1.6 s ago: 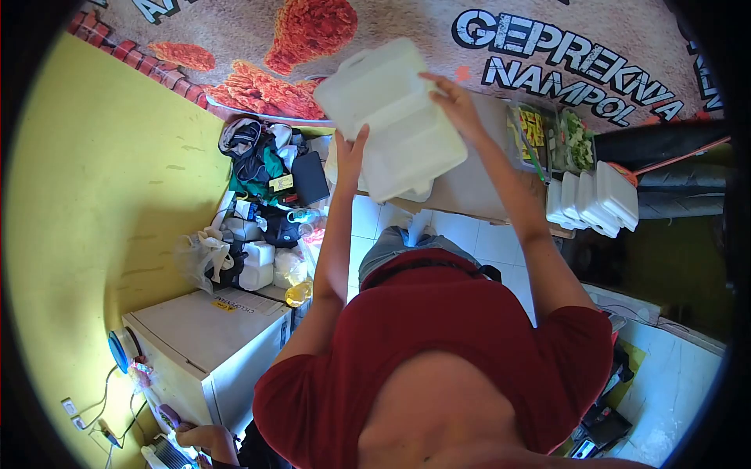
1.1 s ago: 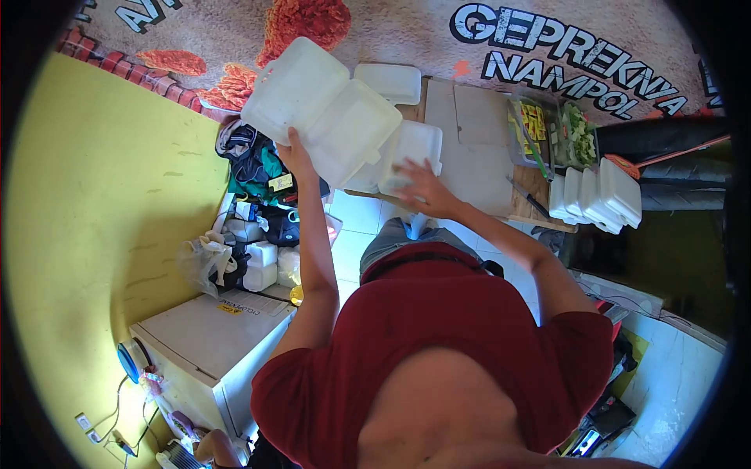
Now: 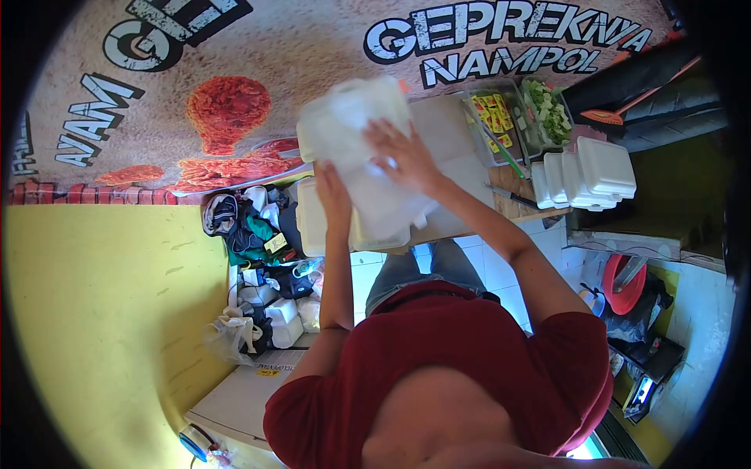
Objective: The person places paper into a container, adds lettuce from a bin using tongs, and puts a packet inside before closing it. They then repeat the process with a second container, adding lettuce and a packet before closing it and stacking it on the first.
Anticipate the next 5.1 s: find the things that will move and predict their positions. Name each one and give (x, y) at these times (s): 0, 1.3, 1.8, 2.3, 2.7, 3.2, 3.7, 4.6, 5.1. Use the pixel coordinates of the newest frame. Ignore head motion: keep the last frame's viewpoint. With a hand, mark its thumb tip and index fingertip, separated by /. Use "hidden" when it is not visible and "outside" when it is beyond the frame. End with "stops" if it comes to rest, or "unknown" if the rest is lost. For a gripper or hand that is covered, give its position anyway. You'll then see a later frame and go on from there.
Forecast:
white foam clamshell container: (364, 158) (362, 193) (344, 192) (349, 190) (429, 165) (449, 170) (449, 179) stops
brown paper sheet: (381, 188) hidden (394, 270) (398, 269) (445, 189) (452, 194) (456, 194) (452, 201) (451, 194)
left hand: (329, 160)/(321, 150) (326, 212)/(326, 204) (309, 216)/(324, 205) (316, 213)/(325, 206) (400, 171)/(397, 167) (443, 192)/(414, 177) (437, 220)/(412, 203) (463, 221)/(454, 200) (452, 216)/(443, 196)
right hand: (376, 160)/(367, 134) (436, 123)/(436, 118) (418, 224)/(417, 218) (393, 259)/(391, 236) (468, 173)/(472, 159) (467, 178)/(473, 173) (477, 184)/(486, 184) (467, 189)/(478, 181) (465, 194)/(478, 172)

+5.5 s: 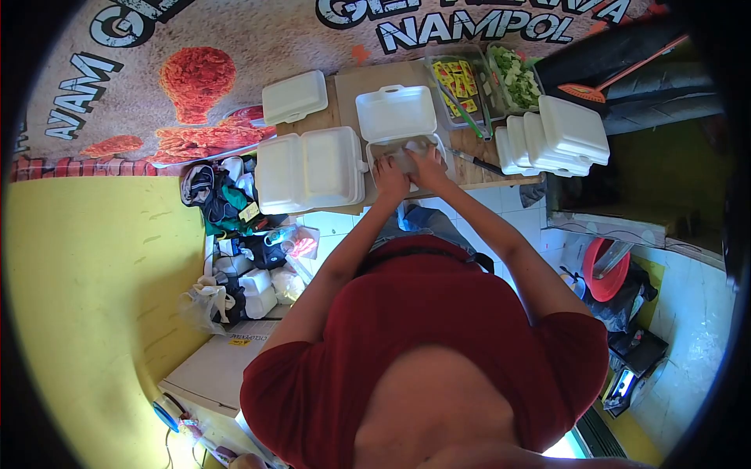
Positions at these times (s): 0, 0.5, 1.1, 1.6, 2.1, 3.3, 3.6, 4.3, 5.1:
white foam clamshell container: (400, 135) (400, 136) (394, 137) (395, 135) (394, 134) (405, 141) (407, 141) (405, 138) (404, 117)
left hand: (405, 176)/(390, 158) (394, 189)/(373, 165) (389, 190)/(366, 166) (390, 184)/(368, 162) (394, 184)/(375, 161) (392, 187)/(381, 166) (395, 186)/(384, 166) (395, 175)/(371, 145) (377, 136)/(350, 109)
right hand: (409, 177)/(406, 150) (392, 178)/(392, 152) (395, 176)/(392, 156) (392, 186)/(383, 163) (393, 189)/(384, 167) (434, 154)/(437, 151) (417, 162)/(420, 153) (433, 167)/(437, 150) (449, 148)/(450, 122)

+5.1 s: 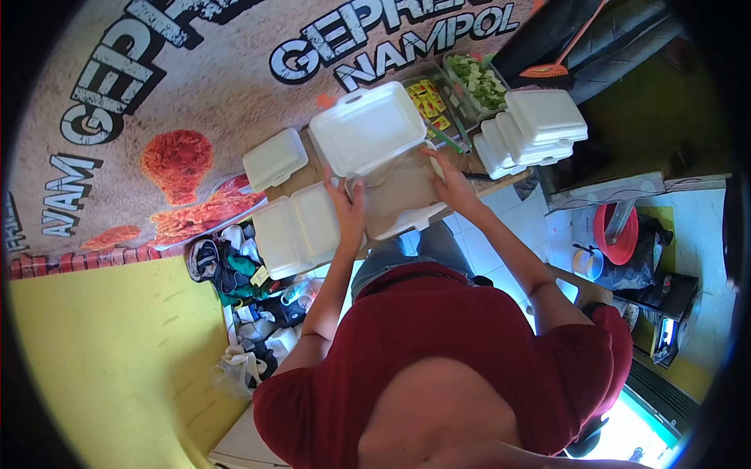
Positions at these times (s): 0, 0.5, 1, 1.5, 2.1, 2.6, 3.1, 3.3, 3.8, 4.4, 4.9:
white foam clamshell container: (381, 158) (366, 124) (353, 126) (391, 104) (425, 99) (422, 95) (426, 94) (425, 95) (430, 91) (425, 102) (424, 101)
brown paper sheet: (398, 193) (390, 150) (381, 149) (412, 130) (441, 124) (440, 120) (443, 121) (437, 126) (437, 126) (434, 136) (433, 133)
green-handled metal tongs: (444, 135) (448, 142) (447, 92) (525, 57) (502, 61) (523, 60) (518, 74) (511, 77) (510, 80) (515, 55) (516, 60)
portion of chopped lettuce: hidden hidden hidden hidden hidden (484, 57) (470, 77) (465, 94) (465, 100) (447, 116) (447, 114)
left hand: (361, 183)/(329, 164) (349, 150)/(309, 139) (341, 156)/(301, 151) (370, 126)/(333, 110) (405, 115)/(372, 97) (401, 110)/(369, 93) (406, 107)/(375, 88) (404, 108)/(375, 89) (409, 103)/(378, 85) (405, 115)/(377, 95) (403, 115)/(374, 95)
right hand: (432, 175)/(427, 150) (427, 135)/(447, 102) (440, 116)/(454, 106) (543, 72)/(535, 45) (518, 72)/(507, 59) (547, 76)/(533, 58) (551, 86)/(531, 67) (543, 85)/(522, 68) (544, 86)/(522, 68) (534, 62)/(526, 47) (537, 70)/(526, 58)

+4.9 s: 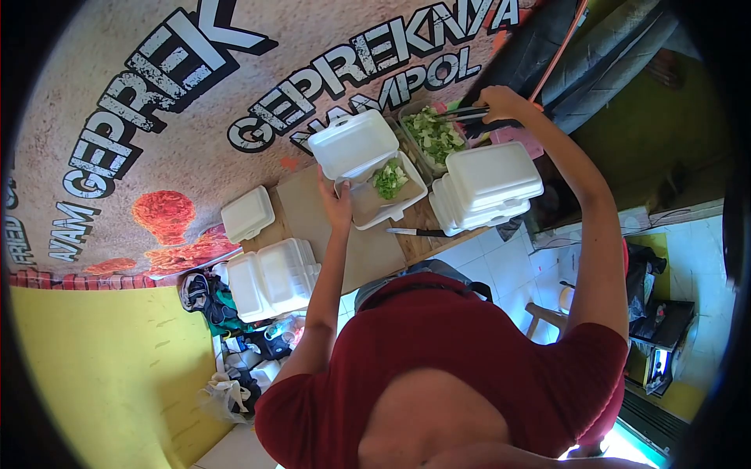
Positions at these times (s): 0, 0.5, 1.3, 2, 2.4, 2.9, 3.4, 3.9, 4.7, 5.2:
green-handled metal tongs: (465, 114) (452, 129) (453, 112) (465, 116) (466, 125) (442, 146) (466, 118) (428, 152) (452, 137) (463, 117)
right hand: (489, 121)/(478, 109) (491, 139)/(473, 120) (474, 118)/(476, 102) (498, 124)/(481, 107) (502, 133)/(483, 115) (481, 149)/(460, 133) (502, 125)/(487, 102) (462, 159)/(451, 136) (494, 144)/(478, 126) (495, 119)/(481, 102)

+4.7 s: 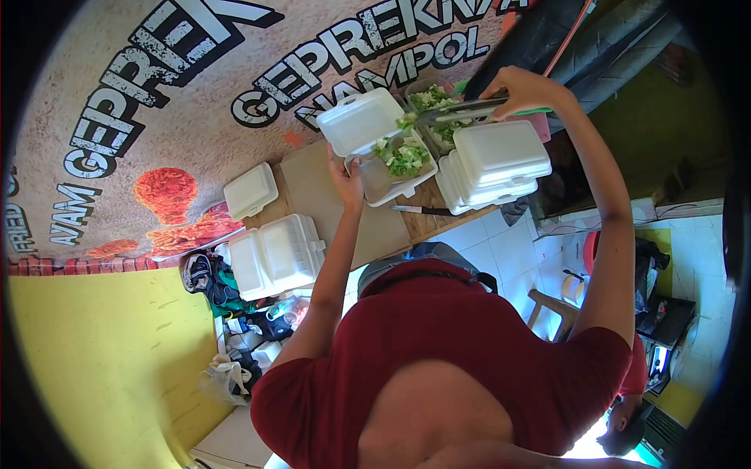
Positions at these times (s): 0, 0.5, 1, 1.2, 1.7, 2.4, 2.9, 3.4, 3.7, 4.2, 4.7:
white foam clamshell container: (377, 145) (378, 144) (377, 141) (379, 142) (381, 152) (377, 162) (375, 160) (357, 166) (357, 167) (355, 172) (323, 188)
brown paper sheet: (381, 179) (383, 178) (383, 178) (382, 180) (380, 189) (376, 199) (374, 199) (366, 204) (369, 206) (377, 209) (341, 224)
green-handled metal tongs: (460, 110) (471, 93) (435, 125) (419, 133) (434, 133) (402, 148) (398, 160) (430, 151) (415, 153) (402, 168) (365, 186)
portion of chopped lettuce: (402, 157) (404, 156) (405, 156) (408, 158) (406, 172) (403, 181) (402, 181) (384, 179) (385, 179) (390, 184) (354, 202)
left hand: (357, 160)/(329, 145) (357, 158)/(330, 142) (357, 156)/(329, 140) (358, 155)/(330, 139) (357, 163)/(332, 143) (355, 175)/(330, 154) (353, 175)/(327, 157) (336, 185)/(311, 170) (341, 186)/(312, 174) (347, 195)/(318, 189) (310, 209)/(285, 199)
right hand: (503, 118)/(487, 100) (503, 96)/(490, 78) (477, 130)/(452, 109) (463, 135)/(437, 116) (478, 130)/(448, 114) (448, 136)/(415, 126) (441, 151)/(415, 144) (466, 154)/(442, 135) (454, 155)/(436, 134) (439, 171)/(439, 152) (404, 188)/(395, 171)

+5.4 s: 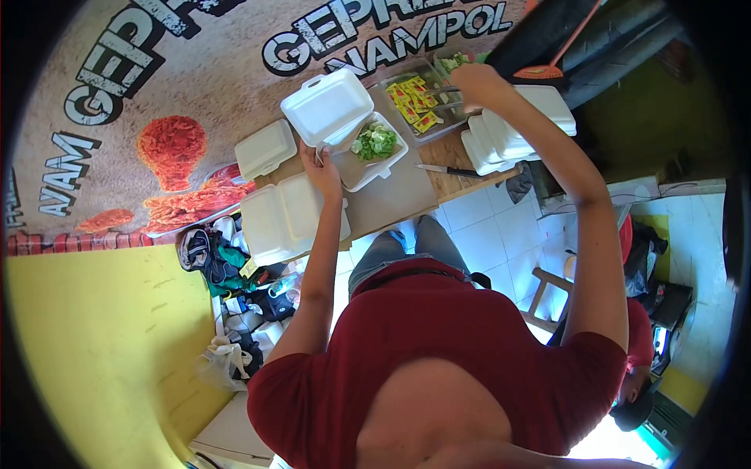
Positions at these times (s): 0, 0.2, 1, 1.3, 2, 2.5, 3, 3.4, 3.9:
white foam clamshell container: (344, 129) (350, 128) (361, 127) (362, 128) (364, 127) (364, 123) (363, 125) (363, 125) (371, 110)
brown paper sheet: (356, 164) (360, 163) (370, 164) (370, 165) (373, 165) (372, 160) (373, 162) (374, 162) (378, 148)
green-handled metal tongs: (449, 97) (447, 95) (450, 112) (453, 108) (452, 112) (452, 100) (450, 111) (450, 95) (463, 64)
portion of chopped lettuce: (374, 142) (380, 141) (390, 143) (391, 144) (395, 143) (394, 138) (394, 139) (394, 138) (400, 128)
left hand: (326, 148)/(303, 139) (331, 147)/(309, 137) (341, 146)/(319, 134) (341, 146)/(320, 134) (345, 146)/(322, 136) (344, 142)/(320, 131) (344, 145)/(320, 135) (345, 144)/(321, 136) (349, 129)/(326, 121)
right hand: (473, 109)/(463, 91) (463, 112)/(453, 98) (469, 112)/(458, 98) (474, 107)/(464, 96) (457, 102)/(445, 94) (474, 92)/(463, 85) (469, 99)/(456, 95) (482, 86)/(466, 81) (506, 66)/(482, 48)

